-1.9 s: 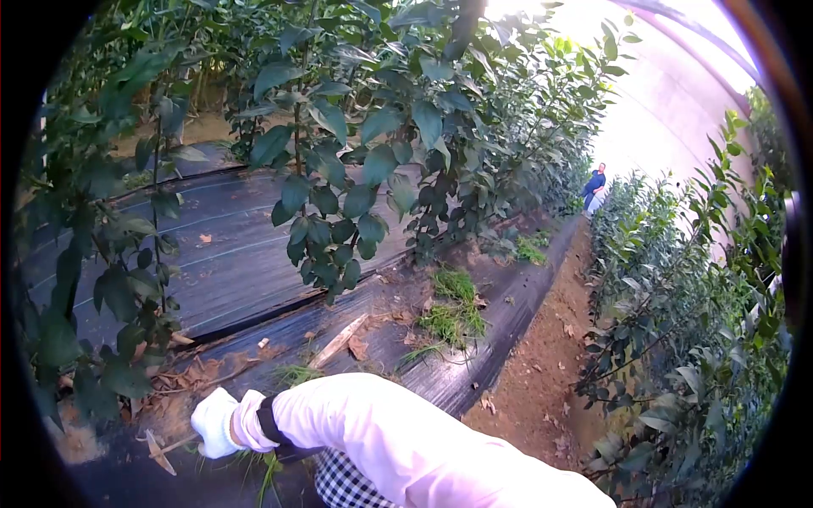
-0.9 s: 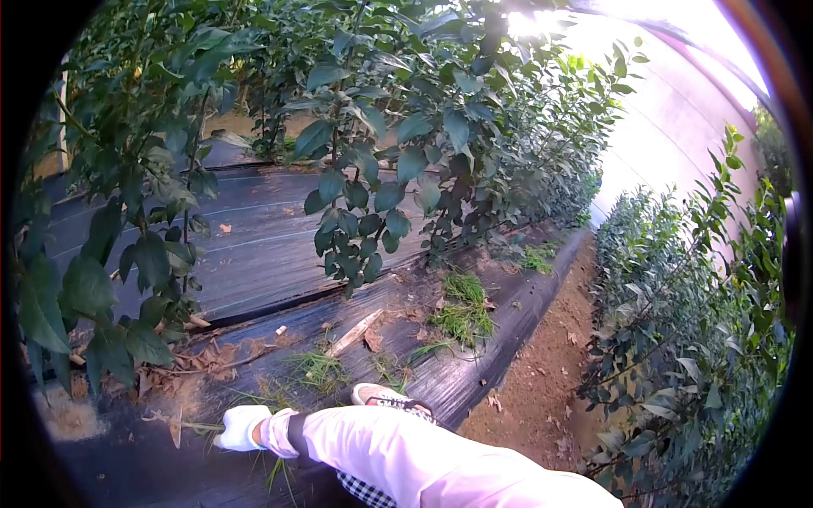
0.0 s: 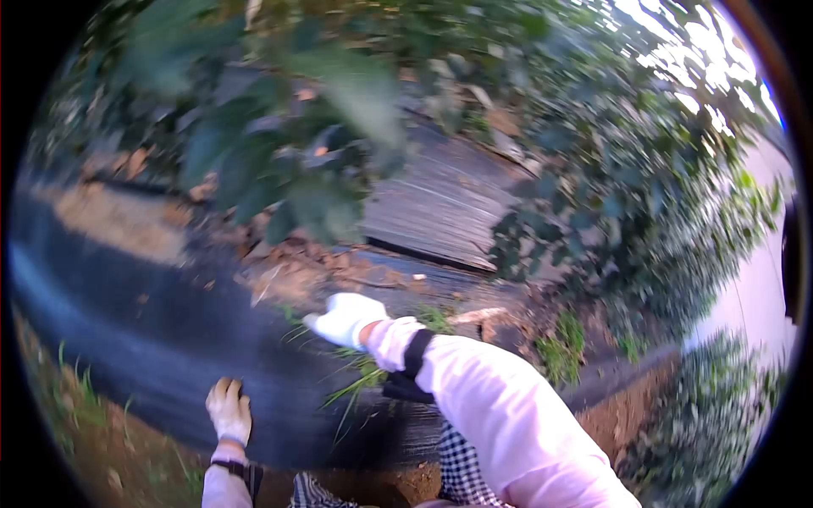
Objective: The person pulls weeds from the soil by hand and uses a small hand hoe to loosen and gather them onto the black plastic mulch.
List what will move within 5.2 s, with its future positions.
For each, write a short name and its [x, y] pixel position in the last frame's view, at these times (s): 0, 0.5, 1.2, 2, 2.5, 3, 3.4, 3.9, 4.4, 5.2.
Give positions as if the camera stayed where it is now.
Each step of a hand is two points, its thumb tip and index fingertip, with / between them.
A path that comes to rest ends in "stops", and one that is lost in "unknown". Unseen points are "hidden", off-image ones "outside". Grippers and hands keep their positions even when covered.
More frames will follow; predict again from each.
small hand hoe: [287, 302] [194, 334] [198, 354] stops
left hand: [243, 400]/[237, 384] [232, 405]/[222, 391] outside outside outside outside outside outside outside outside
right hand: [309, 320]/[336, 321] [215, 365]/[240, 359] [215, 385]/[233, 385] stops

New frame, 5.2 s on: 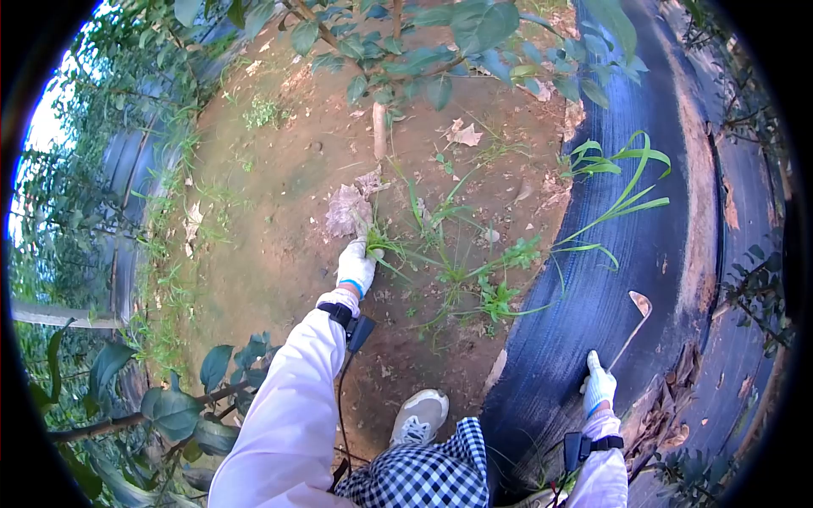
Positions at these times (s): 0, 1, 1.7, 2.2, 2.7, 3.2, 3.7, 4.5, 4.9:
small hand hoe: [629, 340] [629, 341] [629, 341] [629, 339] [631, 339] [628, 342] [623, 359] stops
bunch of grassy weeds: [381, 243] [398, 255] [403, 258] [350, 229] [429, 183] [444, 236] [428, 200] [470, 223] [435, 238]
left hand: [384, 258]/[378, 239] [385, 255]/[382, 242] [398, 274]/[393, 248] [354, 238]/[342, 226] [416, 189]/[414, 176] [430, 242]/[426, 233] [415, 207]/[409, 196] [448, 214]/[452, 202] [433, 259]/[439, 246]
right hand: [593, 353]/[592, 371] [593, 353]/[592, 372] [593, 353]/[593, 372] [594, 354]/[591, 372] [593, 355]/[592, 373] [592, 356]/[591, 373] [582, 374]/[583, 391] stops

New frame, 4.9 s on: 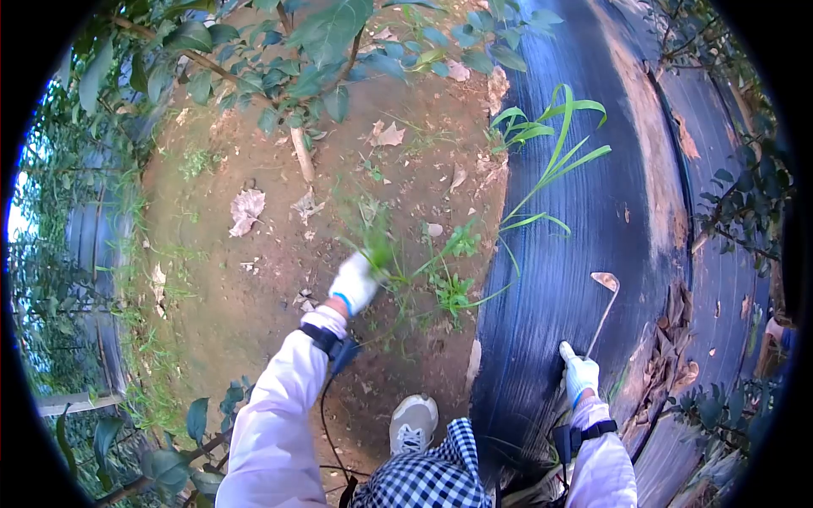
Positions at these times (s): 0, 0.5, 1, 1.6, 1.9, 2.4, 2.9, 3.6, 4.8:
bunch of grassy weeds: [377, 246] [356, 239] [415, 251] [451, 292] [415, 241] [417, 231] [443, 298] [404, 333] [385, 313]
left hand: [380, 268]/[384, 254] [367, 270]/[365, 255] [405, 275]/[413, 264] [433, 298]/[437, 292] [441, 281]/[438, 269] [428, 263]/[430, 248] [417, 297]/[422, 286] [382, 340]/[392, 322] [389, 340]/[384, 330]

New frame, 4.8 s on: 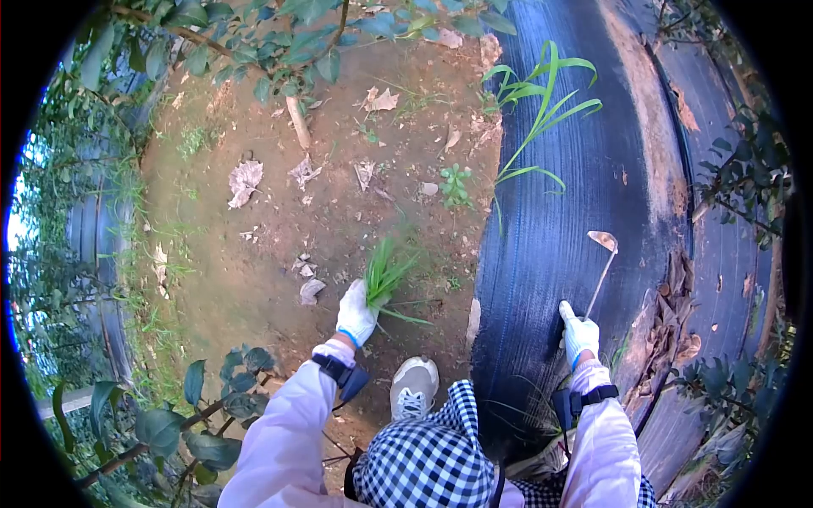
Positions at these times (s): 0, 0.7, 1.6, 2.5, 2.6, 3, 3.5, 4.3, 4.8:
small hand hoe: [602, 278] [600, 280] [659, 242] [602, 277] [601, 277] [602, 278] [602, 277] [602, 277] [622, 271]
bunch of grassy weeds: [384, 274] [387, 258] [614, 303] stops
small leafy weed: [455, 185] [455, 185] [455, 185] [455, 185] [455, 185] [455, 185] [455, 185] [487, 171] [509, 208]
tall grass stalk: [533, 130] [533, 130] [533, 130] [533, 130] [533, 130] [533, 130] [533, 130] [533, 130] [509, 145]
left hand: [387, 300]/[382, 290] [367, 264]/[365, 253] [467, 293]/[466, 266] [383, 278]/[381, 267] [392, 290]/[390, 279] [444, 288]/[447, 276] [449, 256]/[447, 248] [475, 198]/[470, 183] [472, 209]/[478, 188]
right hand: [563, 304]/[567, 324] [562, 303]/[567, 323] [633, 278]/[624, 304] [563, 304]/[566, 326] [563, 303]/[566, 325] [562, 304]/[566, 326] [562, 305]/[564, 326] [562, 305]/[565, 327] [605, 307]/[600, 327]

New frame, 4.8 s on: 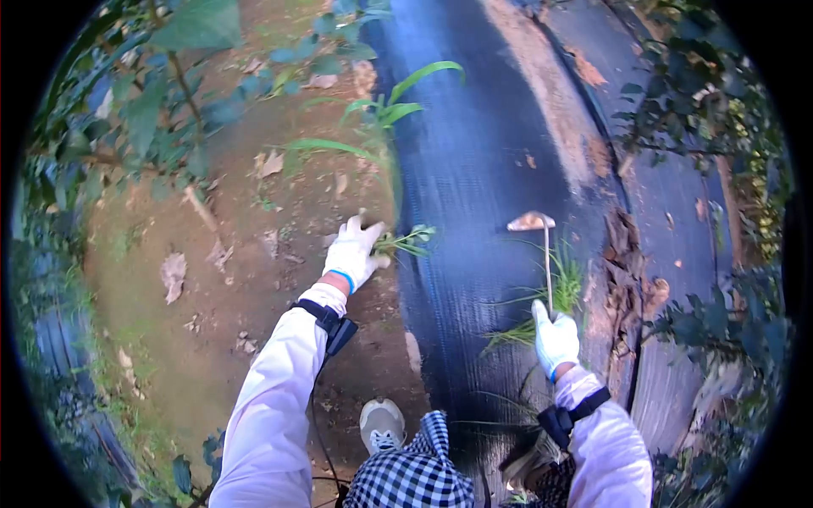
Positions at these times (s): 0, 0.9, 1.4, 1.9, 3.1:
small hand hoe: [547, 260] [556, 103] [516, 91] [486, 81] [515, 142]
small leafy weed: [406, 240] [526, 272] [526, 272] hidden hidden
tall grass stalk: [387, 178] [528, 180] stops
left hand: [376, 249]/[375, 227] [330, 213]/[322, 202] [376, 223]/[377, 212] [225, 295]/[219, 271] [258, 179]/[256, 177]
right hand: [538, 303]/[542, 321] [586, 139]/[612, 152] [541, 121]/[561, 142] [491, 110]/[505, 126] [491, 181]/[504, 192]

